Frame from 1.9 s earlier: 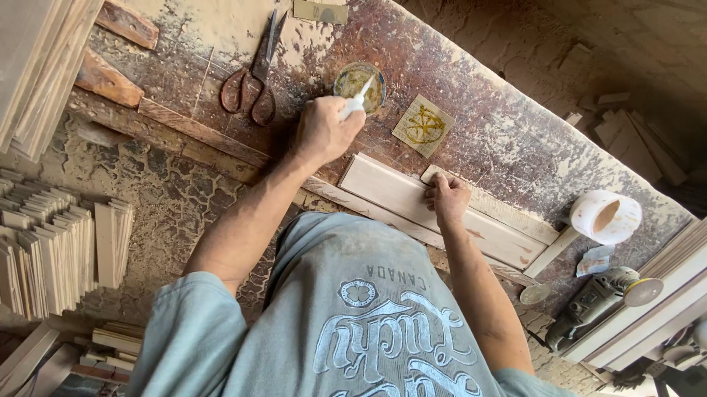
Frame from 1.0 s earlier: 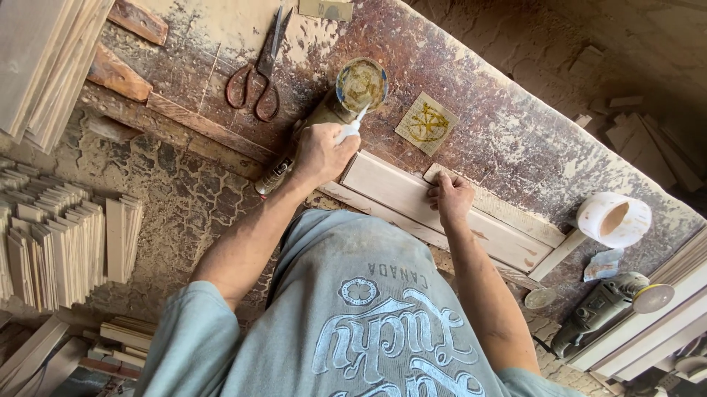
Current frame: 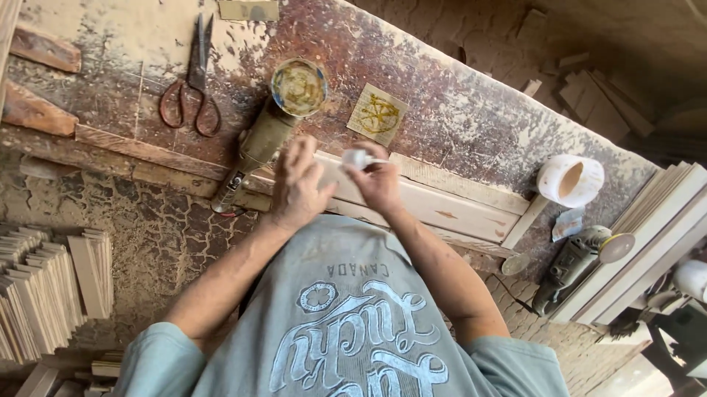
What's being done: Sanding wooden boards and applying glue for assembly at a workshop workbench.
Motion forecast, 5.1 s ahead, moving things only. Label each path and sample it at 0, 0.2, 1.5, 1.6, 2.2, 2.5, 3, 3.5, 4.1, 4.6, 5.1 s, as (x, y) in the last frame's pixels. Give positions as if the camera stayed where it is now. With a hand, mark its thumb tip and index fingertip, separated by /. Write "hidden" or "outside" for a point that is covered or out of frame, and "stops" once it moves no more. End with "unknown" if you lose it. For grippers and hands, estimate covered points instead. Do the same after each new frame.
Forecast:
small white glue bottle: (356, 160) (447, 141) (460, 138) stops
angle grinder with yellow pad: (268, 132) (268, 132) (360, 127) (349, 125) (355, 123) (357, 122) (356, 124) (357, 125) (351, 125) (359, 123) (356, 111)
left hand: (331, 170)/(316, 169) (300, 145)/(272, 122) (350, 159)/(340, 135) (353, 158)/(336, 120) (352, 155)/(340, 119) (351, 152)/(341, 119) (350, 153)/(340, 122) (351, 153)/(341, 122) (350, 155)/(340, 122) (350, 153)/(344, 119) (354, 143)/(343, 112)
right hand: (346, 165)/(358, 144) (432, 135)/(452, 127) (361, 137)/(367, 137) (379, 145)/(378, 141) (377, 148)/(390, 123) (375, 148)/(387, 123) (375, 149)/(385, 124) (374, 150)/(384, 125) (373, 150)/(381, 126) (389, 86)/(386, 95) (376, 69)/(373, 87)

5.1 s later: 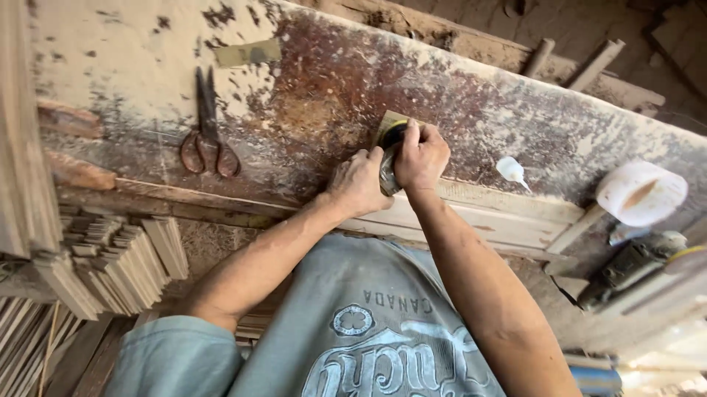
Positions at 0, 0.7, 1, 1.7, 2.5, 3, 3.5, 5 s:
angle grinder with yellow pad: (390, 165) (393, 164) (400, 154) (411, 257) outside outside outside outside
sandpaper sheet: (392, 121) (392, 121) (392, 121) (424, 161) outside outside (465, 289) (432, 278)
large rusty scissors: (208, 132) (208, 132) (208, 132) (208, 132) (208, 132) (208, 132) (208, 132) (261, 265)
left hand: (389, 198)/(377, 162) (395, 198)/(378, 162) (395, 188)/(386, 153) (408, 293)/(393, 255) outside outside outside (279, 266)/(272, 276)
right hand: (412, 120)/(409, 135) (411, 116)/(408, 125) (415, 107)/(416, 117) (526, 236)/(515, 220) outside outside outside/(456, 389) (438, 383)/(436, 374)

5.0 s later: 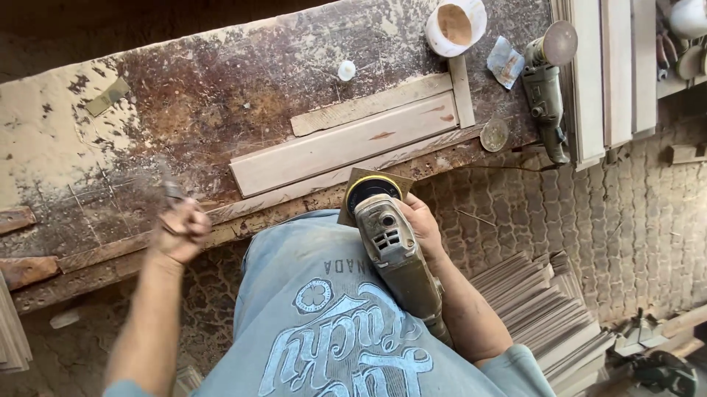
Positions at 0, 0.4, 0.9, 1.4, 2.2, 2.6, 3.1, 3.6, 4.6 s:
angle grinder with yellow pad: (398, 251) (415, 249) (425, 253) (424, 256) (418, 260) stops
sandpaper sheet: (378, 183) (395, 173) (416, 176) (413, 179) (400, 181) (396, 180) stops
large rusty scissors: (177, 201) (311, 201) (373, 191) (364, 187) (346, 190) (354, 187) (355, 188) (360, 184) (360, 185)
left hand: (191, 191)/(187, 200) (324, 234)/(313, 222) (346, 232)/(353, 210) (334, 220)/(351, 196) (318, 209)/(330, 195) (324, 202)/(336, 188) (319, 209)/(341, 189) (320, 198)/(342, 184) (327, 195)/(337, 193)
right hand: (391, 202)/(388, 200) (409, 199)/(407, 197) (430, 198)/(424, 201) (431, 199)/(424, 201) (418, 205)/(413, 197) (416, 205)/(413, 192) (412, 207)/(409, 189) (414, 203)/(411, 184) (409, 205)/(406, 185)

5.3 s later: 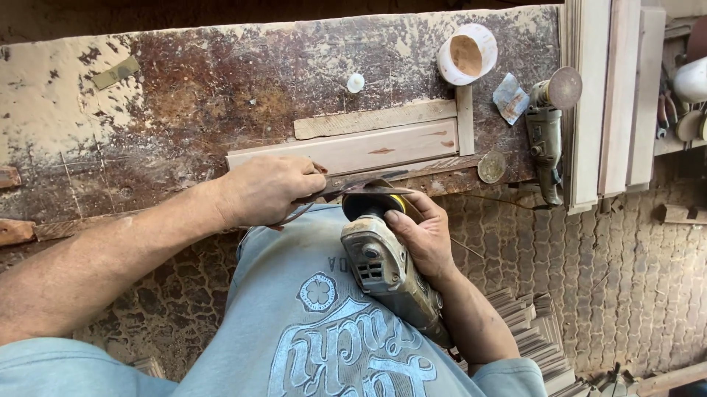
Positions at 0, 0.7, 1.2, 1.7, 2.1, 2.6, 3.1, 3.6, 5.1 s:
angle grinder with yellow pad: (389, 270) (388, 270) (386, 271) (384, 265) (388, 260) (379, 258) (384, 263) stops
sandpaper sheet: (374, 189) (372, 188) (372, 187) (371, 186) (378, 178) (362, 173) (370, 178) (362, 183) (363, 185)
large rusty scissors: (340, 192) (336, 189) (336, 186) (338, 179) (224, 182) (323, 182) stops
left hand: (303, 195)/(312, 188) (302, 196)/(312, 191) (301, 184)/(311, 184) (309, 195)/(321, 190) (260, 205)/(242, 193) (285, 210)/(309, 190) (290, 204)/(310, 188) (295, 194)/(309, 191) (296, 196)/(314, 185)
right hand: (382, 215)/(385, 194) (380, 216)/(383, 193) (374, 214)/(377, 187) (383, 211)/(381, 200) (383, 203)/(387, 189) (368, 198)/(370, 185) (373, 203)/(375, 190) (373, 207)/(374, 194) (373, 210)/(372, 197)

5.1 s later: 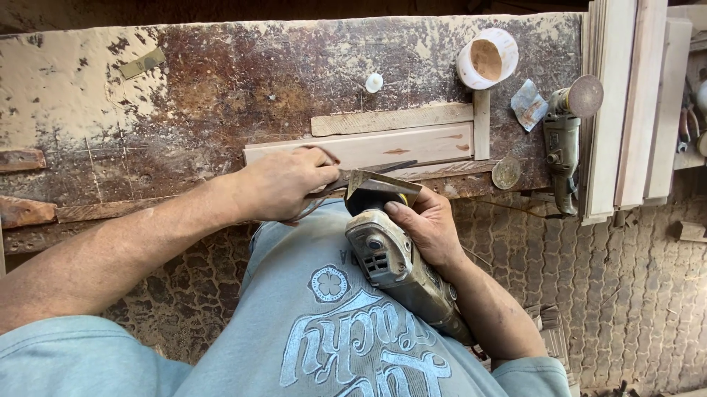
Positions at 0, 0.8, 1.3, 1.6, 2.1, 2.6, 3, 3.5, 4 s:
angle grinder with yellow pad: (394, 265) (396, 262) (395, 262) (395, 263) (396, 262) (397, 262) (395, 264) (355, 262) (304, 258)
sandpaper sheet: (381, 183) (378, 184) (382, 180) (379, 177) (376, 181) (376, 181) (372, 186) (327, 190) (281, 190)
large rusty scissors: (345, 181) (347, 177) (350, 177) (344, 178) (345, 177) (354, 174) (349, 181) (317, 200) (288, 199)
left hand: (312, 191)/(330, 181) (317, 188)/(332, 181) (315, 190)/(332, 180) (313, 190)/(326, 180) (318, 182)/(328, 176) (323, 185)/(336, 177) (319, 195)/(333, 187) (293, 215)/(294, 207) (255, 229)/(271, 203)
right hand: (389, 209)/(389, 195) (391, 208)/(393, 196) (389, 206)/(390, 187) (389, 207)/(390, 190) (388, 207)/(386, 189) (391, 206)/(391, 186) (385, 211)/(386, 200) (334, 210)/(335, 196) (283, 205)/(283, 193)

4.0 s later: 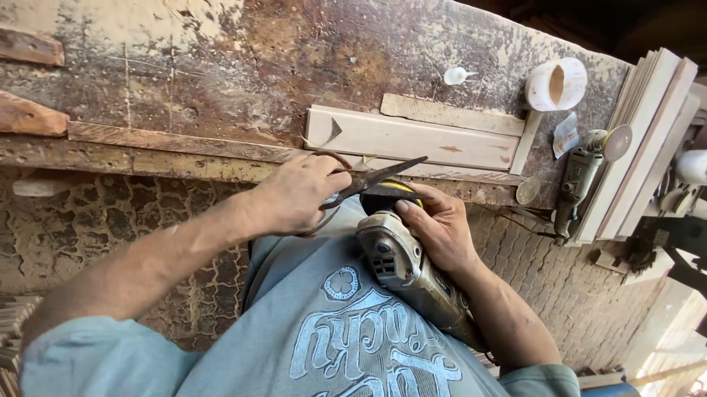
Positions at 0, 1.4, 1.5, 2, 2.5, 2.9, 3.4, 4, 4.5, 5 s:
angle grinder with yellow pad: (407, 268) (532, 325) (537, 322) (537, 297) (478, 257) (447, 211) (430, 200) (436, 198) (433, 198) (439, 199)
sandpaper sheet: (392, 189) (541, 267) (546, 268) (548, 243) (537, 220) (484, 187) (446, 152) (449, 146) stops
large rusty scissors: (359, 183) (555, 158) (551, 148) stops
worn round sanding disc: (528, 191) (528, 191) (528, 191) (528, 191) (528, 191) (528, 191) (528, 191) (500, 153) (484, 139) (480, 140)
left hand: (320, 207)/(346, 184) (568, 178)/(564, 175) (577, 197)/(558, 190) (577, 318)/(549, 292) (488, 338)/(471, 293) (431, 289)/(395, 260) (439, 260)/(426, 247) (445, 239)/(433, 239) (445, 256)/(429, 237) (451, 254)/(436, 232)
right hand: (394, 207)/(390, 190) (547, 285)/(537, 273) (554, 285)/(544, 274) (538, 257)/(534, 234) (444, 304)/(460, 256) (461, 246)/(457, 224) (502, 208)/(528, 183) (507, 153)/(499, 152) (490, 141)/(489, 140) (487, 140)/(485, 141)

